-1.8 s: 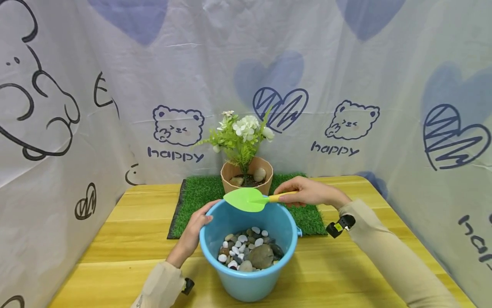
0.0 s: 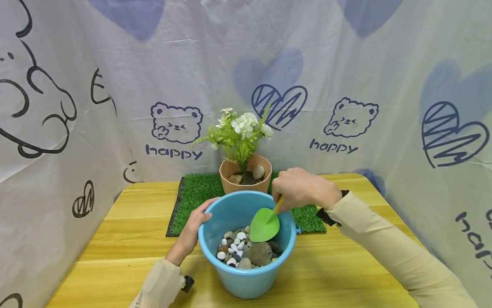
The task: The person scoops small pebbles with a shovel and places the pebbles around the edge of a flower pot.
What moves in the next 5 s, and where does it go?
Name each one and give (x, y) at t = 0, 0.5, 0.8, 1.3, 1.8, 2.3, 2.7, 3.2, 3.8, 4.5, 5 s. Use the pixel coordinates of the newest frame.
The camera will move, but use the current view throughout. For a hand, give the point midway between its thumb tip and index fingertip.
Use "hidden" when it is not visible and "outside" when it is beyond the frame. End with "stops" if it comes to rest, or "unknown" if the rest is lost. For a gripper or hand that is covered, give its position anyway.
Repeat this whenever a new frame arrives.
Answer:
green shovel with yellow handle: (268, 221) (267, 224) (267, 224) (265, 230) (262, 233) (260, 233) (261, 233) (259, 239) (254, 238) (256, 244) (252, 238)
large brown stone: (260, 253) (260, 253) (260, 253) (256, 254) (254, 255) (254, 255) (254, 255) (248, 260) (243, 257) (238, 260) (231, 253)
right hand: (275, 209) (275, 211) (273, 213) (272, 218) (267, 219) (268, 220) (269, 221) (265, 223) (262, 224) (262, 229) (258, 224)

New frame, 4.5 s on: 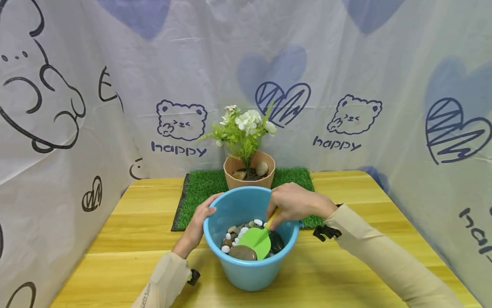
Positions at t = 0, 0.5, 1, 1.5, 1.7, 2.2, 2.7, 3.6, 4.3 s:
green shovel with yellow handle: (259, 238) (255, 232) (258, 221) (262, 215) (264, 212) (268, 208) (273, 194) (279, 167) (280, 165)
large brown stone: (242, 253) (235, 247) (238, 234) (239, 223) (242, 220) (246, 212) (250, 194) (261, 164) (263, 161)
right hand: (266, 223) (262, 219) (265, 211) (271, 205) (273, 203) (277, 201) (282, 191) (287, 169) (288, 167)

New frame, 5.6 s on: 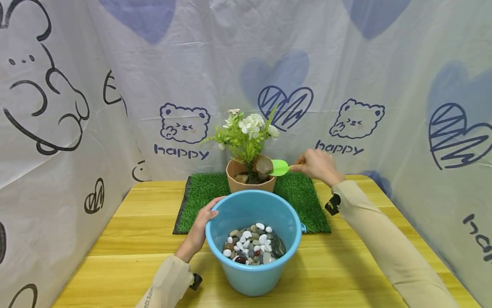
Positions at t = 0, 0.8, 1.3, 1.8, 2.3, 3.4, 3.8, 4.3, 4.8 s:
green shovel with yellow handle: (281, 168) (284, 165) (283, 163) (277, 161) (269, 163) (266, 168) (267, 166) (275, 163) (272, 168)
large brown stone: (264, 165) (266, 169) (259, 177) stops
right hand: (288, 169) (293, 165) (294, 163) (290, 161) (282, 163) (276, 162) (279, 162) (288, 165) (287, 171)

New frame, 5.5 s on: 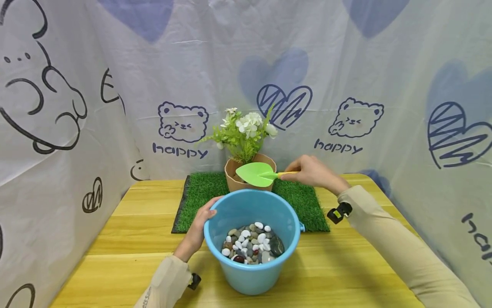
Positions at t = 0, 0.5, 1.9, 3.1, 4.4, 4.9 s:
green shovel with yellow handle: (263, 175) (258, 190) (258, 229) (269, 241) (253, 247) (254, 247)
right hand: (278, 178) (274, 188) (271, 214) (276, 224) (263, 230) (264, 230)

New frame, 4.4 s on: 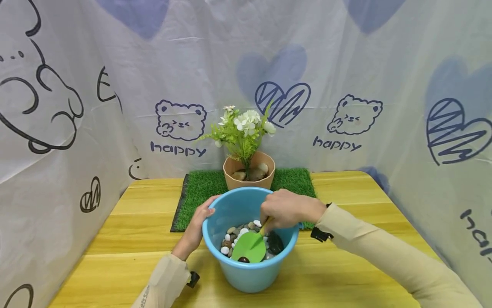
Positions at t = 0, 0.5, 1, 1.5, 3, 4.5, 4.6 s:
green shovel with yellow handle: (252, 245) (253, 245) (248, 240) (243, 238) (255, 214) (276, 170) (277, 169)
pale beige stone: hidden hidden (226, 252) (222, 247) (234, 217) (258, 165) (259, 164)
right hand: (262, 228) (263, 228) (260, 224) (255, 224) (270, 208) (283, 174) (284, 172)

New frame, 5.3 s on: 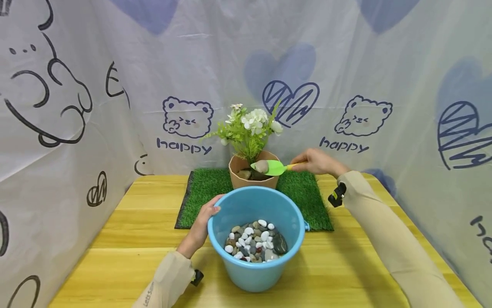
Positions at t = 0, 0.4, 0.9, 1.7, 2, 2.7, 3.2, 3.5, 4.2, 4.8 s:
green shovel with yellow handle: (279, 168) (282, 163) (281, 157) (280, 155) (280, 155) (278, 156) (272, 163) (271, 162) (274, 156) (273, 156)
right hand: (286, 168) (290, 161) (288, 153) (285, 150) (286, 151) (284, 150) (276, 154) (277, 153) (284, 147) (284, 149)

